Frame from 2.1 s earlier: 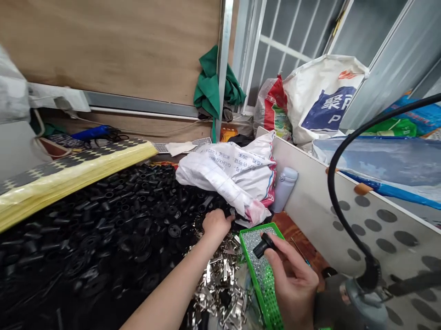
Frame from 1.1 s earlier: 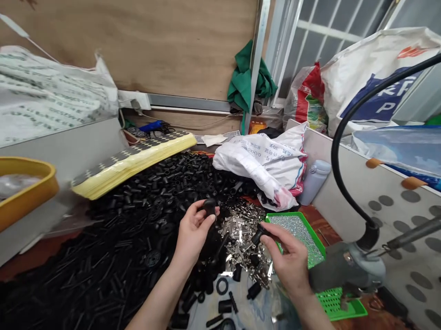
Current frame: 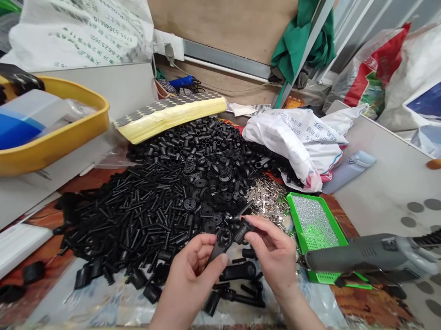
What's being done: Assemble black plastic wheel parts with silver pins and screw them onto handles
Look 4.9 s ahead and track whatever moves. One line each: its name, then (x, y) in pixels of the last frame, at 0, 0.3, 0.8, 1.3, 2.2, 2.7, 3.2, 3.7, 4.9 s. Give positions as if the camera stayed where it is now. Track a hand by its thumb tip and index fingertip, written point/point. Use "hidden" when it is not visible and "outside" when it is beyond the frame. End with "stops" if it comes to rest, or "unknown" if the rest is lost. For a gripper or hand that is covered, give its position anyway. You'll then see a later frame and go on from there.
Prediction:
black plastic wheel part with silver pin: (240, 232) (233, 239) (234, 239) (230, 232) (227, 233) (223, 231) (220, 232) (221, 232) (227, 233)
black plastic handle: (218, 251) (221, 259) (226, 257) (223, 251) (220, 246) (219, 252) (217, 256) (213, 256) (221, 255)
left hand: (229, 255)/(222, 243) (231, 263)/(225, 238) (238, 259)/(229, 237) (232, 255)/(222, 230) (227, 250)/(217, 225) (221, 239)/(212, 222) (214, 230)/(212, 230) (218, 229)/(215, 237) (222, 227)/(223, 239)
right hand: (248, 232)/(245, 219) (244, 240)/(238, 228) (244, 247)/(242, 234) (242, 242)/(236, 227) (230, 238)/(226, 229) (224, 236)/(220, 225) (222, 237)/(217, 227) (221, 239)/(218, 226) (233, 228)/(230, 232)

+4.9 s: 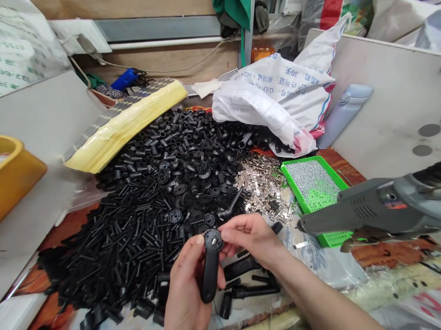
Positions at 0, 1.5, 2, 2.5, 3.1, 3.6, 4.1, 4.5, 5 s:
black plastic wheel part with silver pin: (214, 240) hidden (216, 244) (214, 248) (217, 244) (214, 247) (234, 242) (271, 229) (296, 220)
black plastic handle: (210, 269) hidden (211, 276) (210, 278) (212, 276) (209, 274) (228, 274) (267, 252) (292, 235)
gray corded electric screwdriver: (372, 210) (372, 210) (372, 210) (372, 210) (372, 210) (372, 210) (367, 209) (432, 186) (411, 177)

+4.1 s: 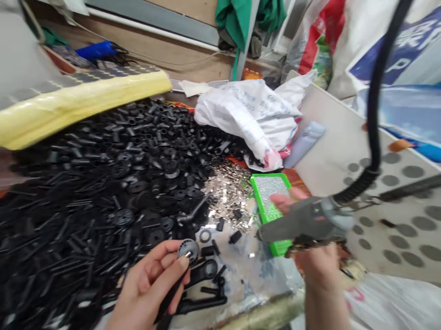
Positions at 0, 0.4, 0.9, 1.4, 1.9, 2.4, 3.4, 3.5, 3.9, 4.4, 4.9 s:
black plastic wheel part with silver pin: (188, 251) (230, 238) (256, 231) (250, 229) (249, 230) (250, 230) (248, 234) (248, 234) (247, 235) (245, 234) (243, 231)
black plastic handle: (173, 288) (221, 262) (249, 245) (245, 244) (244, 245) (244, 246) (237, 242) stops
gray corded electric screwdriver: (307, 223) (347, 209) (340, 201) (347, 204) (342, 204) (342, 205) (331, 201) (328, 201) (321, 201) (302, 199) (298, 189)
left hand: (196, 252)/(188, 247) (237, 238)/(228, 234) (259, 230)/(250, 226) (255, 230)/(247, 228) (254, 231)/(246, 227) (255, 230)/(247, 228) (253, 233)/(249, 233) (252, 232)/(249, 233) (250, 233)/(248, 232) (249, 234)/(247, 232) (246, 233)/(245, 230)
right hand: (304, 228)/(281, 203) (353, 222)/(315, 204) (305, 203)/(314, 203) (318, 200)/(322, 207) (312, 202)/(317, 207) (312, 204)/(318, 207) (323, 209)/(306, 211) (318, 209)/(302, 211) (299, 212)/(292, 211) (265, 207)/(273, 209) (270, 188)/(275, 197)

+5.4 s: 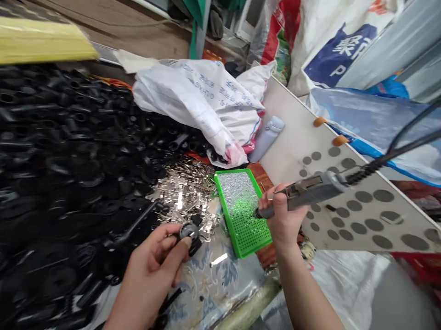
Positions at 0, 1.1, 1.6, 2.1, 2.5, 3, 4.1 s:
gray corded electric screwdriver: (303, 193) (295, 200) (294, 202) (309, 205) (289, 211) (266, 209) (249, 199)
right hand: (274, 193)/(278, 195) (269, 199)/(273, 202) (268, 198)/(273, 201) (287, 206)/(285, 205) (284, 230)/(259, 215) (249, 231)/(239, 214) (200, 203)/(212, 216)

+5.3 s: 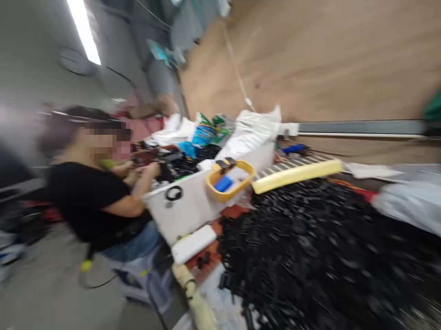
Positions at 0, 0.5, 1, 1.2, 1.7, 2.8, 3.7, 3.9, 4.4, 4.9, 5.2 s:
black plastic wheel part with silver pin: hidden hidden outside outside outside outside outside outside (335, 326) (308, 324) (290, 317)

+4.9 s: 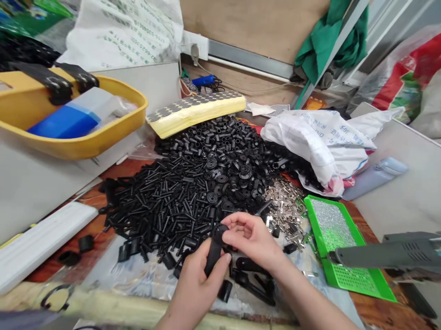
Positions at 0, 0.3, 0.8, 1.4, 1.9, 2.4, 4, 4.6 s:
black plastic wheel part with silver pin: (222, 234) (208, 238) (189, 238) (168, 272) (164, 283) (156, 287) hidden hidden
black plastic handle: (214, 253) (201, 255) (186, 263) (186, 278) (188, 281) (182, 281) hidden hidden
left hand: (228, 251)/(230, 243) (216, 255)/(220, 246) (191, 262)/(194, 255) (164, 270)/(177, 270) (178, 274)/(183, 275) (167, 275)/(174, 279) unknown
right hand: (220, 236)/(222, 227) (209, 242)/(207, 228) (202, 242)/(195, 244) (178, 289)/(172, 285) outside/(160, 275) outside/(155, 276) (231, 223)/(228, 227) (250, 207)/(248, 210)

